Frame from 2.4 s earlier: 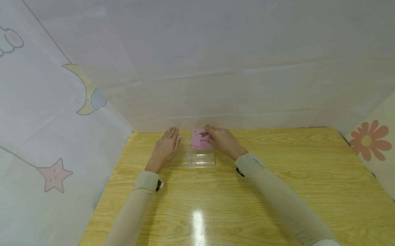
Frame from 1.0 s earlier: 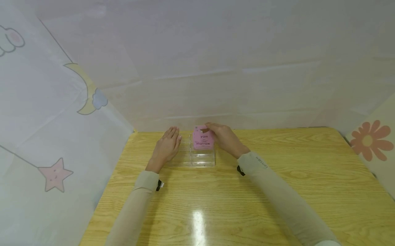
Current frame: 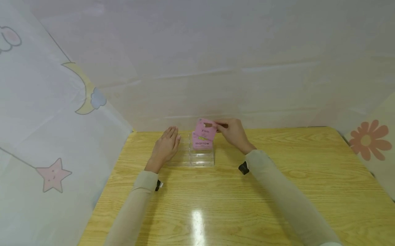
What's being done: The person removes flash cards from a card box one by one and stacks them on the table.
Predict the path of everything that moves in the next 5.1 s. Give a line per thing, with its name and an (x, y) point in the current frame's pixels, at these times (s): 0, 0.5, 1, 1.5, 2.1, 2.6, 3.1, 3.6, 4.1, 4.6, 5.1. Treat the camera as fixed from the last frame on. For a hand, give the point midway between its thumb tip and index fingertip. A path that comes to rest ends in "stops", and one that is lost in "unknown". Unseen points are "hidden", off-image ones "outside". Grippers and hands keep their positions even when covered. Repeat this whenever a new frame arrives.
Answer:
pink yam flash card: (206, 130) (214, 128) (231, 136) (244, 145) (250, 153) (252, 158) (251, 159) stops
right hand: (218, 124) (228, 123) (245, 129) (259, 138) (265, 146) (265, 150) (262, 151) (260, 151) stops

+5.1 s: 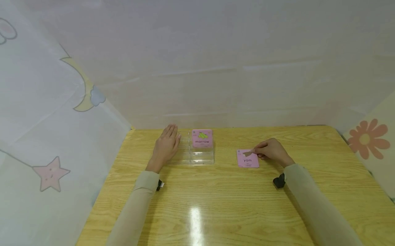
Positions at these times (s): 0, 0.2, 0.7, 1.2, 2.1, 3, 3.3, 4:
right hand: (258, 151) (259, 151) (259, 146) (254, 143) (244, 135) (235, 127) (232, 127) (227, 124)

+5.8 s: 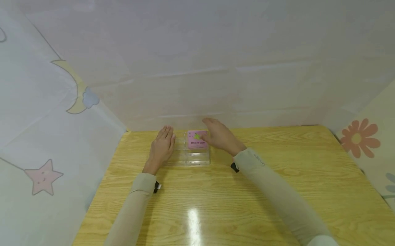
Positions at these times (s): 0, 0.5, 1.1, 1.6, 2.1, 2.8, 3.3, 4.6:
pink marrow flash card: (197, 140) (197, 140) (197, 139) (197, 139) (197, 140) (197, 139) (197, 139) (200, 132)
right hand: (205, 129) (203, 132) (202, 135) (202, 137) (202, 137) (203, 136) (203, 135) (208, 128)

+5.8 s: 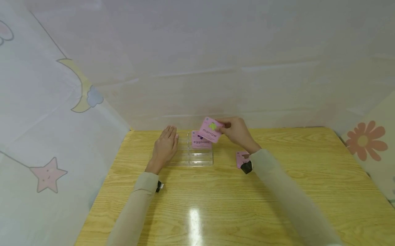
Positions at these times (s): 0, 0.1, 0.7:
pink marrow flash card: (211, 129) (213, 130) (226, 136)
right hand: (220, 126) (222, 126) (236, 132)

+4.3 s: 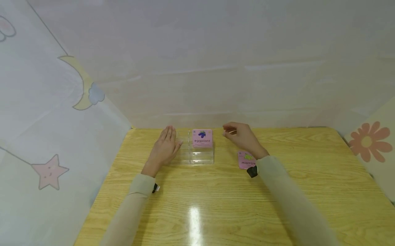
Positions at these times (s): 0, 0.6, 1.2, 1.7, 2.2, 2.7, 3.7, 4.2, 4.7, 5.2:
right hand: (227, 131) (214, 130) (211, 131) (205, 133) (204, 134) (205, 135) (207, 134) (207, 132) stops

